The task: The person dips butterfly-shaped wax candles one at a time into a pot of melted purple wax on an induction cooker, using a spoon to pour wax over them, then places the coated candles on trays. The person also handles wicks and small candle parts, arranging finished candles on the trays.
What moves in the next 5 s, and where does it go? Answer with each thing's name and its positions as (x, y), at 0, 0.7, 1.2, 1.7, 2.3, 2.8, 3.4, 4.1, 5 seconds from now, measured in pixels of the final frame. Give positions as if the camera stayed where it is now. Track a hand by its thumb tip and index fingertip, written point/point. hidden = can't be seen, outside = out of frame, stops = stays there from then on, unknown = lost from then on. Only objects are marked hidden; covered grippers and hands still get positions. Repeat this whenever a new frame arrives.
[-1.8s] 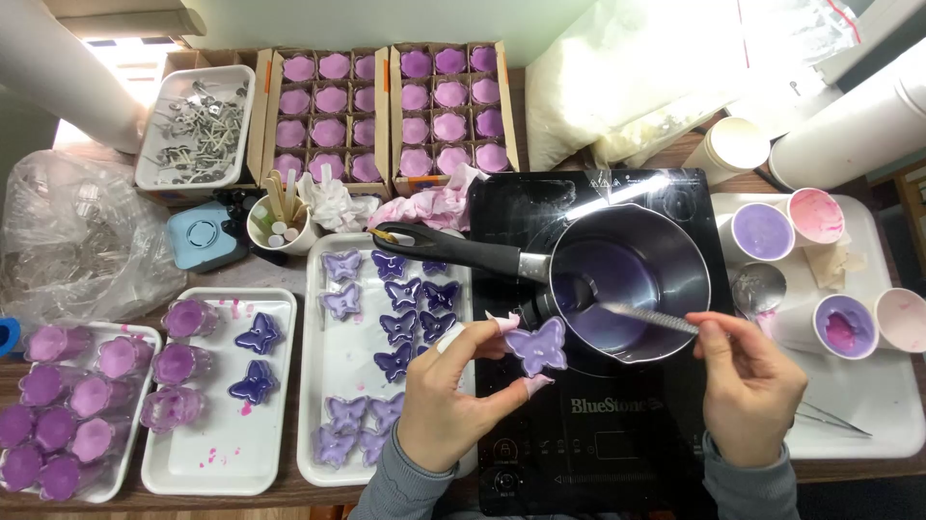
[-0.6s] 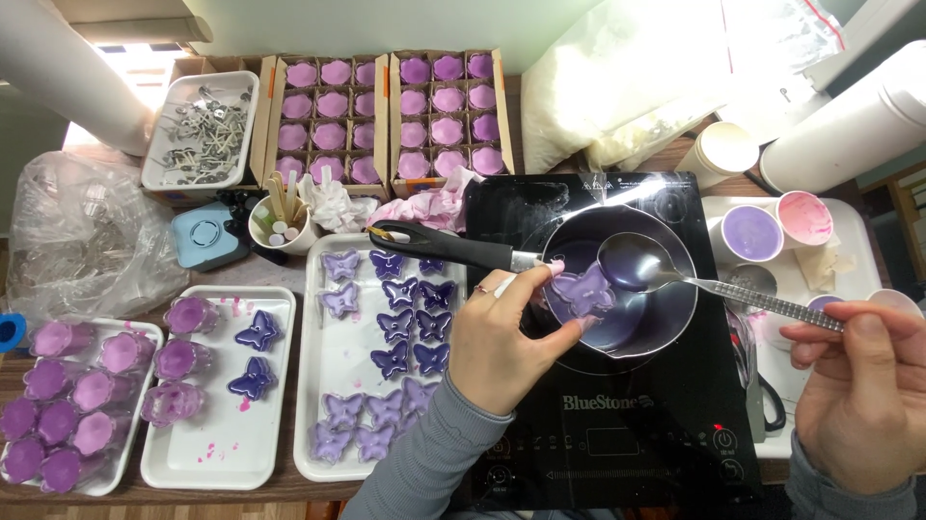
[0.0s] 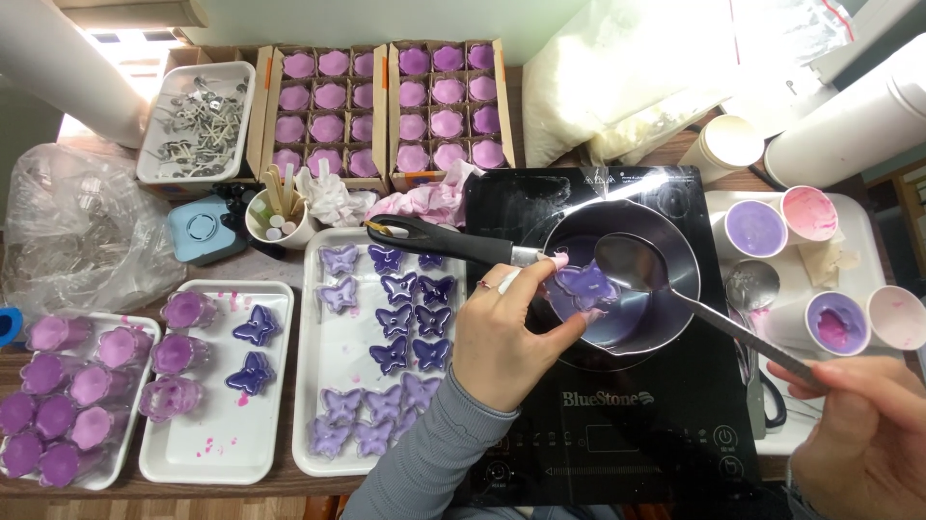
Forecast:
metal spoon: (709, 313) (676, 283) (632, 307) (646, 294) (703, 265) (699, 288) (725, 264) (628, 310) (702, 257)
purple butterfly candle: (586, 285) (560, 286) (536, 289) (545, 285) (574, 276) (575, 279) (575, 277) (557, 272) (567, 271)
left hand: (591, 314)/(561, 260) (563, 319)/(529, 266) (540, 322)/(501, 268) (547, 319)/(512, 263) (581, 308)/(548, 254) (583, 307)/(553, 253) (580, 311)/(547, 255) (562, 306)/(528, 249) (571, 305)/(539, 251)
right hand: (845, 395)/(828, 385) (753, 301)/(751, 300) (702, 313)/(695, 304) (742, 307)/(726, 305) (843, 295)/(821, 296) (855, 343)/(837, 333) (882, 295)/(853, 301) (702, 309)/(693, 303) (831, 283)/(812, 287)

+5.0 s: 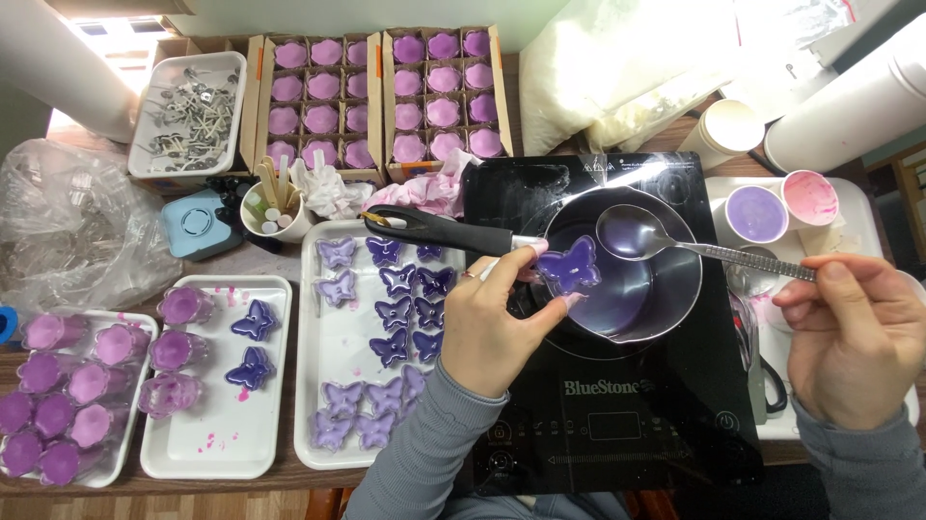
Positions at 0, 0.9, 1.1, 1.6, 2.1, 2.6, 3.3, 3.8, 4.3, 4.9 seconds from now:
metal spoon: (705, 250) (701, 280) (716, 260) (691, 270) (667, 280) (644, 274) (598, 278) stops
purple butterfly candle: (569, 266) (576, 268) (577, 264) (579, 267) (577, 280) (562, 290) (509, 321) (421, 352) (338, 371) (301, 368)
left hand: (573, 300)/(540, 246) (578, 298)/(546, 242) (579, 299)/(547, 243) (582, 304)/(549, 245) (578, 316)/(547, 254) (563, 328)/(530, 265) (509, 359)/(476, 292) (419, 389)/(381, 331) (342, 408)/(301, 353) (311, 401)/(273, 355)
right hand: (834, 274)/(815, 279) (848, 336)/(832, 326) (876, 308)/(844, 307) (784, 284)/(774, 289) (739, 289)/(735, 283) (705, 297)/(715, 284) (576, 362)/(589, 289) (452, 387)/(440, 294) (375, 395)/(342, 308) (330, 391)/(287, 312)

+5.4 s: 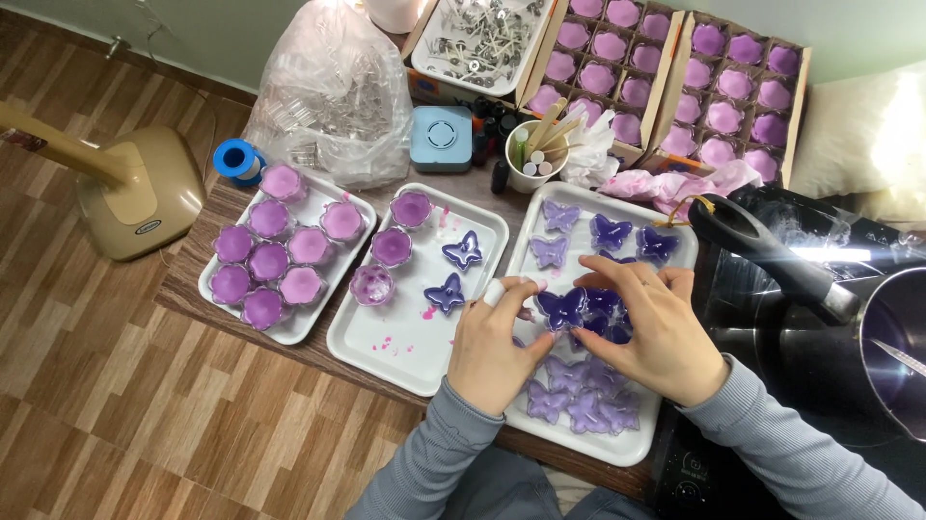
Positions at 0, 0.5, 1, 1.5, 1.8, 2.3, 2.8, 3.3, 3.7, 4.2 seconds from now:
purple butterfly candle: (561, 308) (550, 299) stops
purple butterfly candle: (548, 251) (548, 251) (548, 251) (548, 251) (548, 251) (548, 251) (548, 251) (548, 251) (556, 251) (571, 274)
left hand: (551, 340)/(539, 288) (542, 327)/(531, 280) (537, 323)/(525, 277) (537, 320)/(523, 274) (535, 317)/(524, 273) (535, 316)/(524, 272) (537, 319)/(525, 268) (541, 269)/(534, 232) (537, 263)/(534, 230) (558, 303)/(548, 243)
right hand: (579, 337)/(584, 257) (566, 325)/(563, 257) (566, 321)/(557, 256) (560, 315)/(554, 253) (561, 316)/(557, 254) (559, 314)/(558, 252) (570, 301)/(570, 244) (564, 269)/(561, 221) (564, 268)/(562, 210) (580, 298)/(582, 227)

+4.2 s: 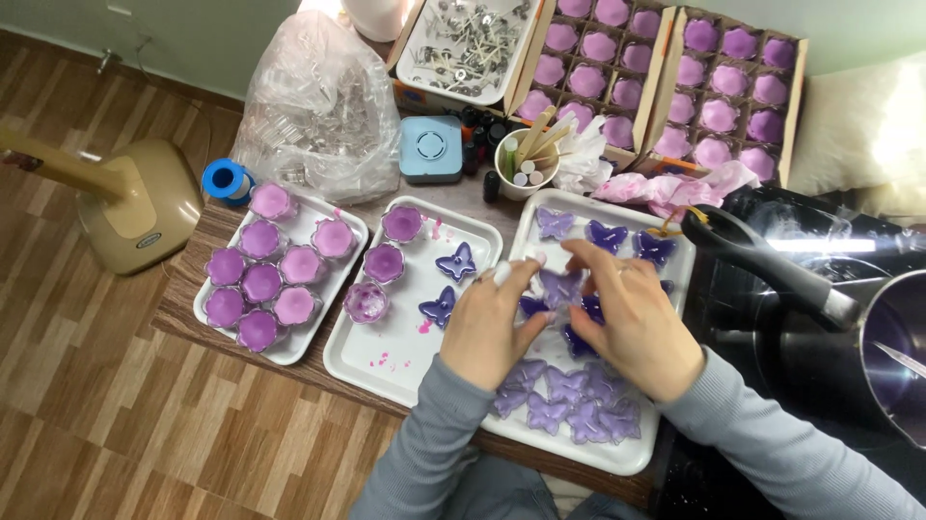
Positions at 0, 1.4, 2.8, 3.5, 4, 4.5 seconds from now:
metal spoon: (906, 363) (906, 363) (901, 360) (873, 386) outside outside
purple butterfly candle: (560, 287) (807, 461) (809, 426) (842, 414) outside outside
left hand: (547, 318)/(535, 258) (765, 479)/(766, 415) (762, 444)/(765, 385) (794, 437)/(793, 370) (890, 418)/(879, 347) (904, 415)/(892, 347)
right hand: (569, 314)/(567, 242) outside outside outside outside outside

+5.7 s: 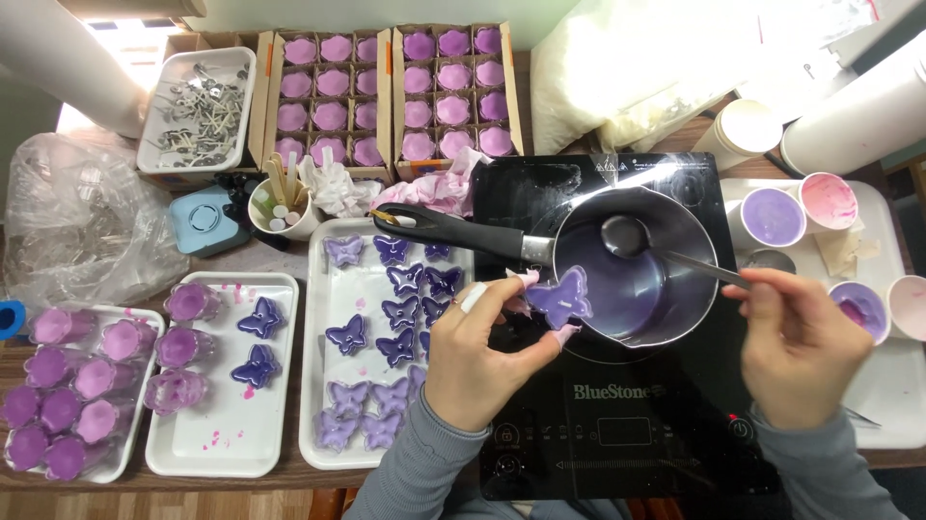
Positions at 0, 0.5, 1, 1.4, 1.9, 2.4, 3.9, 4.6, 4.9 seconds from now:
metal spoon: (680, 260) (638, 303) (660, 271) (721, 251) (712, 282) (708, 292) (648, 287) (708, 260) (709, 274)
purple butterfly candle: (558, 298) (549, 299) (562, 293) (585, 280) (586, 281) (585, 280) (547, 274) (581, 275) (584, 277)
left hand: (565, 331)/(531, 278) (557, 336)/(520, 280) (568, 325)/(535, 270) (592, 311)/(559, 256) (591, 305)/(563, 251) (590, 308)/(562, 251) (553, 308)/(518, 253) (587, 302)/(558, 247) (588, 305)/(560, 248)
right hand: (753, 280)/(747, 277) (721, 307)/(706, 295) (769, 298)/(751, 292) (867, 288)/(845, 292) (868, 335)/(849, 331) (866, 357)/(847, 337) (747, 297)/(729, 288) (858, 285)/(839, 290) (870, 318)/(848, 317)

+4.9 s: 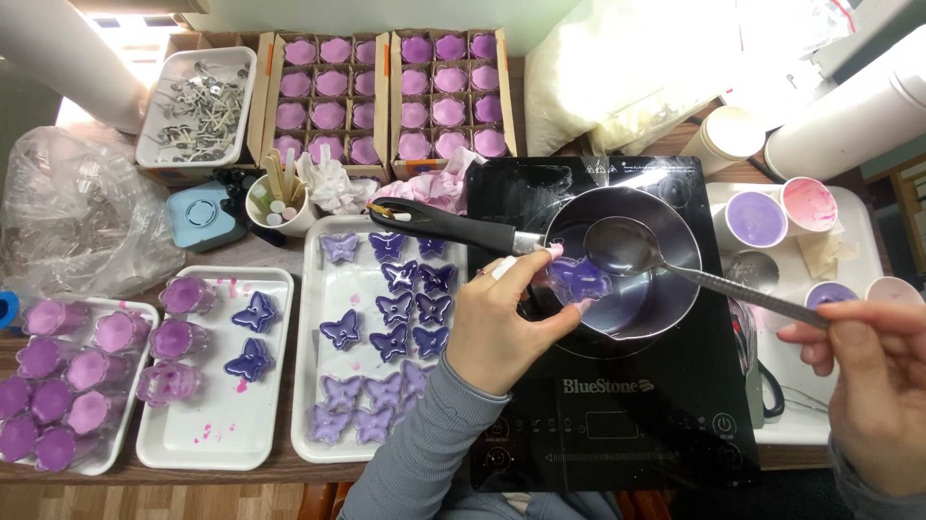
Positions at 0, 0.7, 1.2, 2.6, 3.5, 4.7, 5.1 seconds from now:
metal spoon: (699, 277) (729, 265) (673, 261) (706, 257) (684, 297) (659, 270) (644, 268)
purple butterfly candle: (579, 279) (582, 280) (567, 275) (572, 271) (577, 279) (560, 283) (553, 293)
left hand: (582, 305)/(556, 250) (584, 312)/(556, 256) (572, 305)/(540, 252) (576, 303)/(549, 248) (582, 305)/(553, 248) (564, 313)/(532, 259) (557, 324)/(526, 266)
right hand: (850, 320)/(830, 319) (886, 319)/(856, 314) (742, 285)/(741, 282) (845, 283)/(828, 290) (820, 364)/(824, 344) (745, 282)/(735, 274) (716, 293)/(719, 274)

